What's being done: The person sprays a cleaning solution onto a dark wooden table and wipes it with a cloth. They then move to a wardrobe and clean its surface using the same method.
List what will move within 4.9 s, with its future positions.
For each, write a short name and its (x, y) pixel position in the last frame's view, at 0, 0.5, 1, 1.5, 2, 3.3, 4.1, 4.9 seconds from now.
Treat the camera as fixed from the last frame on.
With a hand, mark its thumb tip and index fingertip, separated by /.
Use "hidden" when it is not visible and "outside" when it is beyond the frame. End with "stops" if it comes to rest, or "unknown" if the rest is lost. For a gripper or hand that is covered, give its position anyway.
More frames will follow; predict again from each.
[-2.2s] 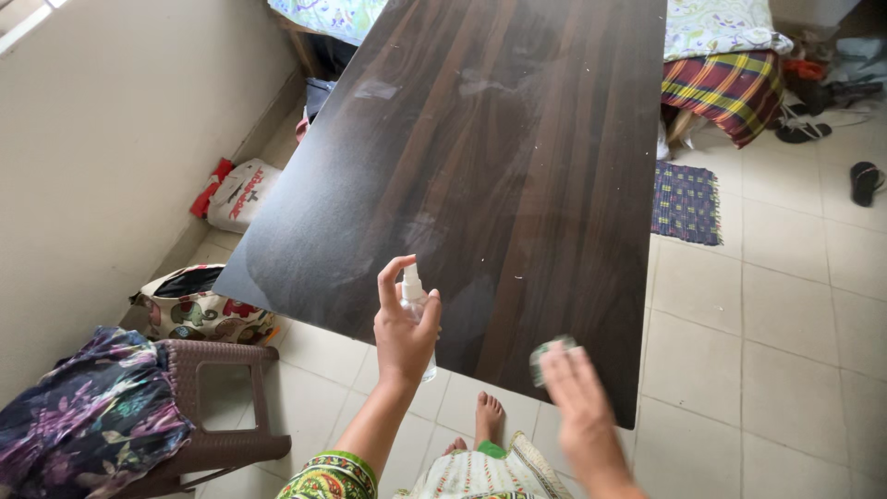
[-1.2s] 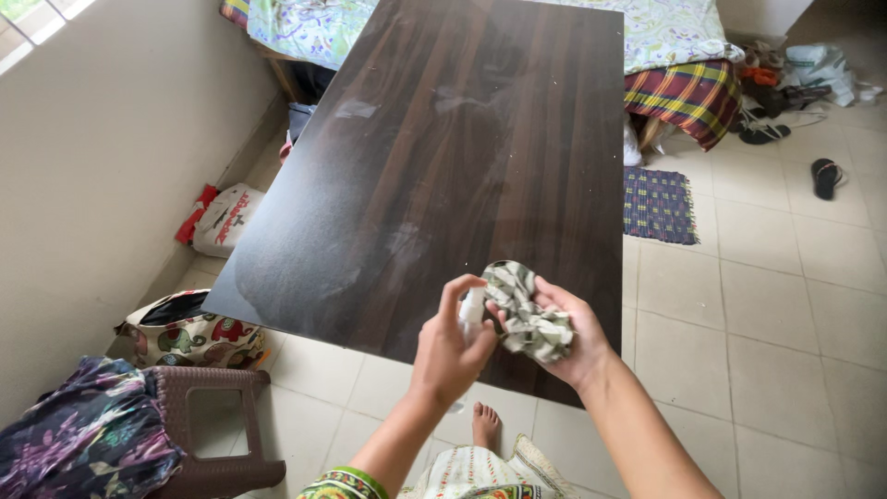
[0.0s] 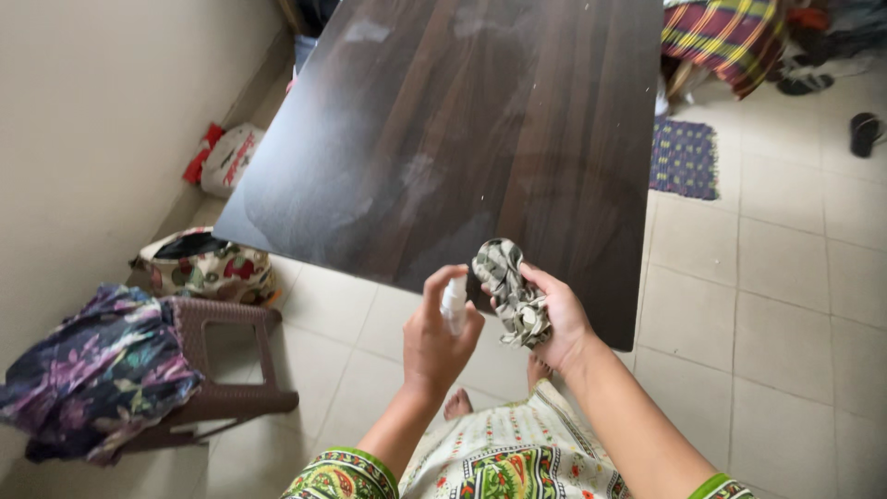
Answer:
small clear spray bottle: (453, 308) (375, 321) (368, 308) (396, 300) (398, 283) (451, 233) (517, 213) (598, 310)
grey-green patterned cleaning cloth: (511, 292) (432, 285) (509, 229) (590, 303) (470, 295) (482, 199) (603, 223) (607, 272)
left hand: (472, 308)/(457, 269) (390, 297)/(350, 274) (383, 286)/(343, 262) (412, 279)/(375, 251) (412, 261)/(375, 236) (450, 209)/(413, 197) (527, 197)/(499, 167) (606, 301)/(579, 271)
right hand: (521, 261)/(491, 263) (463, 307)/(430, 279) (528, 209)/(510, 178) (612, 303)/(609, 265) (488, 289)/(453, 263) (512, 199)/(476, 185) (607, 203)/(588, 196) (598, 240)/(584, 253)

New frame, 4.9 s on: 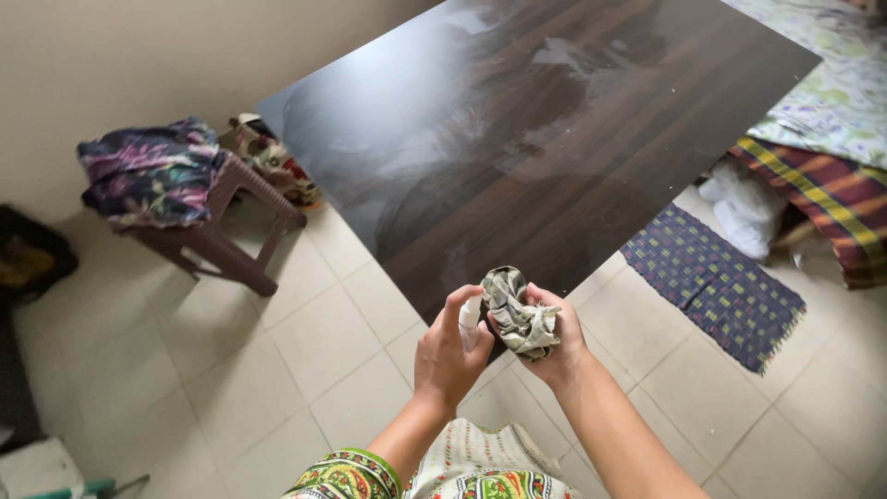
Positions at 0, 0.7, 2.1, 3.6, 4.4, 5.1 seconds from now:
small clear spray bottle: (468, 330) (486, 441) (390, 406) (412, 358) (479, 313) (502, 307)
grey-green patterned cleaning cloth: (520, 315) (518, 398) (465, 358) (475, 331) (497, 321) (520, 285)
left hand: (483, 328)/(473, 287) (501, 433)/(485, 401) (408, 388)/(375, 358) (432, 338)/(398, 310) (496, 294)/(463, 266) (514, 286)/(484, 262)
right hand: (532, 283)/(508, 285) (530, 375)/(520, 378) (485, 349)/(480, 336) (502, 329)/(494, 318) (507, 317)/(498, 309) (533, 283)/(524, 276)

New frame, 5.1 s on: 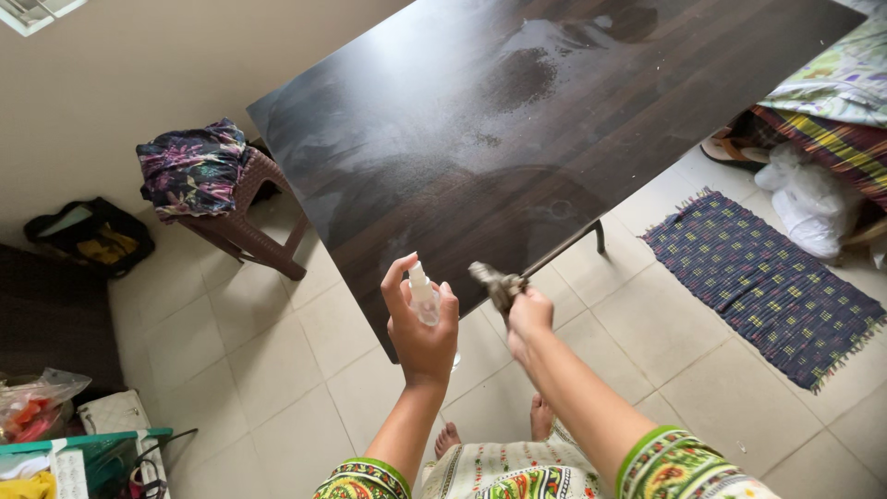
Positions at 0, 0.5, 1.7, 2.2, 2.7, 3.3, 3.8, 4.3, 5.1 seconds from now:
small clear spray bottle: (427, 305) (440, 296) (451, 276) (453, 258) (452, 259) (465, 256) (472, 252) (468, 229) (483, 190)
grey-green patterned cleaning cloth: (500, 286) (530, 255) (524, 249) (562, 247) (554, 212) (543, 263) (605, 248) (576, 256) (592, 226)
left hand: (445, 285)/(410, 259) (458, 278)/(425, 253) (469, 257)/(434, 231) (470, 241)/(437, 214) (469, 243)/(436, 215) (482, 241)/(449, 213) (490, 237)/(458, 206) (486, 214)/(458, 183) (502, 178)/(474, 142)
right hand: (514, 285)/(505, 277) (551, 244)/(546, 239) (534, 271)/(521, 238) (577, 283)/(557, 256) (570, 240)/(549, 212) (558, 289)/(532, 264) (626, 242)/(617, 235) (595, 247)/(596, 232) (618, 215)/(617, 212)

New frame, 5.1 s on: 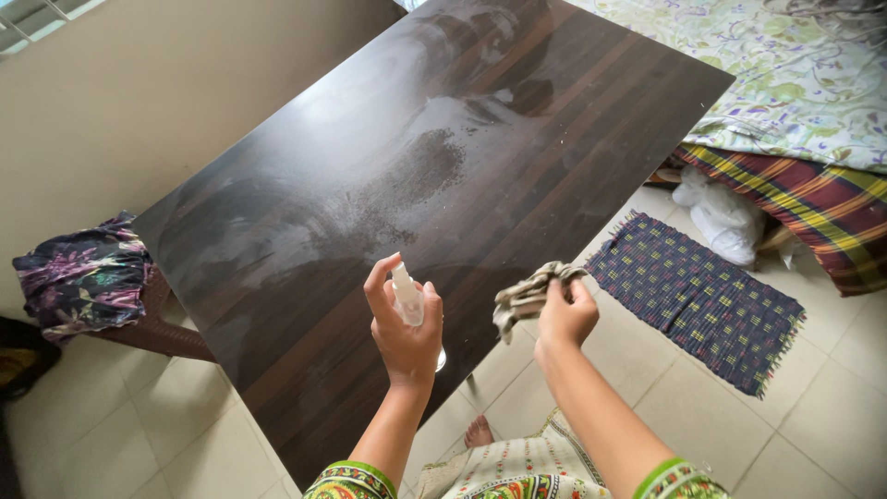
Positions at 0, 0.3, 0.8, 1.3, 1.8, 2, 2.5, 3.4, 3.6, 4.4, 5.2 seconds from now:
small clear spray bottle: (410, 305) (421, 296) (444, 281) (451, 274) (462, 273) (466, 269) (495, 260) (537, 239) (540, 233) (544, 180) (545, 148)
grey-green patterned cleaning cloth: (531, 294) (534, 307) (533, 262) (535, 287) (567, 230) (569, 242) (538, 262) (567, 226) (594, 187) (580, 221) (598, 203)
left hand: (429, 286)/(392, 259) (439, 277)/(403, 249) (462, 264)/(430, 236) (467, 259)/(435, 230) (479, 257)/(447, 227) (481, 252)/(450, 223) (509, 243)/(477, 215) (548, 222)/(518, 197) (550, 216)/(520, 192) (555, 167)/(529, 140) (558, 138)/(534, 108)
right hand: (554, 280)/(552, 276) (554, 294)/(551, 285) (566, 253)/(564, 255) (559, 286)/(557, 274) (601, 223)/(591, 220) (597, 239)/(595, 233) (568, 254)/(551, 251) (598, 218)/(584, 213) (622, 175)/(606, 176) (604, 216)/(598, 217) (624, 201)/(613, 194)

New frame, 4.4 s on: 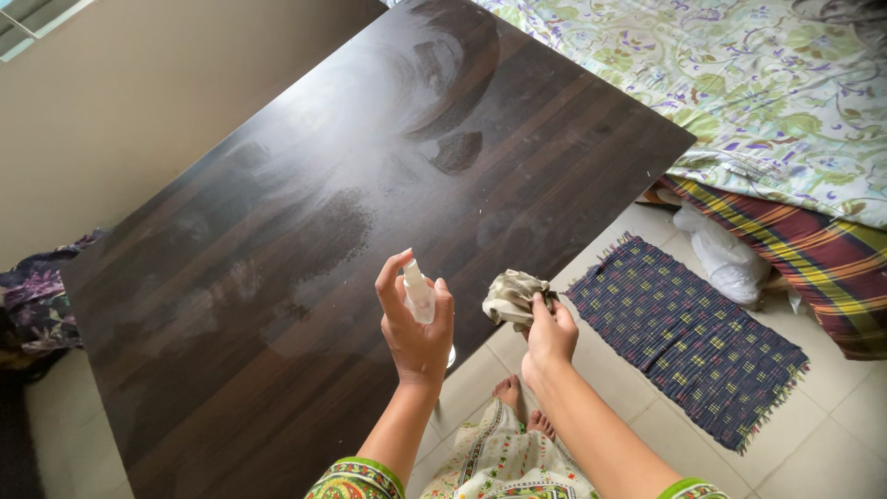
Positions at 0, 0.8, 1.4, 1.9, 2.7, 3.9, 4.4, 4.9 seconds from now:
small clear spray bottle: (421, 302) (436, 253) (489, 205) (516, 202) (536, 205) (551, 208) (546, 198) (598, 159)
grey-green patterned cleaning cloth: (516, 298) (543, 272) (581, 231) (562, 256) (586, 232) (618, 174) (648, 195) (625, 155)
left hand: (440, 282)/(403, 255) (456, 238)/(424, 206) (505, 191)/(473, 158) (530, 186)/(500, 155) (549, 189)/(517, 160) (562, 192)/(531, 164) (557, 182)/(527, 153) (614, 154)/(601, 117)
right hand: (540, 295)/(537, 292) (571, 274)/(562, 262) (614, 220)/(627, 219) (593, 244)/(591, 235) (613, 218)/(601, 215) (648, 154)/(654, 142) (661, 163)/(645, 178) (648, 116)/(622, 123)

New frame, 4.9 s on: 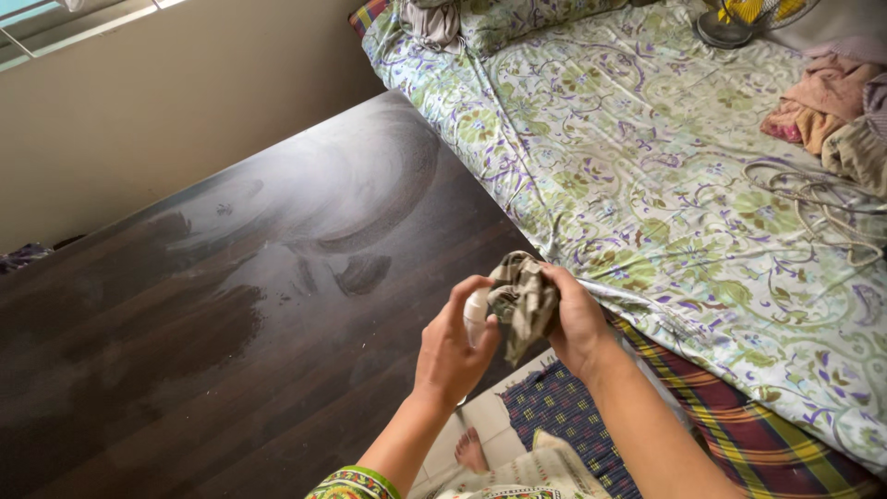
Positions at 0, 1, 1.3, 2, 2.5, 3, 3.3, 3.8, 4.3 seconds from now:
small clear spray bottle: (475, 322) (546, 282) (514, 290) (486, 294) (489, 294) (456, 311) (449, 310) (423, 251) (415, 241)
grey-green patterned cleaning cloth: (525, 302) (567, 268) (589, 285) (582, 300) (548, 269) (545, 300) (522, 284) (530, 271) (491, 230)
left hand: (494, 317)/(484, 277) (558, 277)/(539, 247) (523, 269)/(477, 255) (496, 266)/(481, 281) (496, 272)/(488, 278) (465, 289)/(457, 295) (454, 288)/(449, 291) (428, 223)/(423, 237) (424, 215)/(418, 229)
right hand: (551, 267)/(527, 266) (573, 232)/(549, 237) (587, 263)/(574, 255) (572, 280)/(555, 285) (560, 271)/(546, 257) (541, 284)/(526, 288) (522, 272)/(509, 249) (529, 255)/(512, 262) (488, 211)/(476, 206)

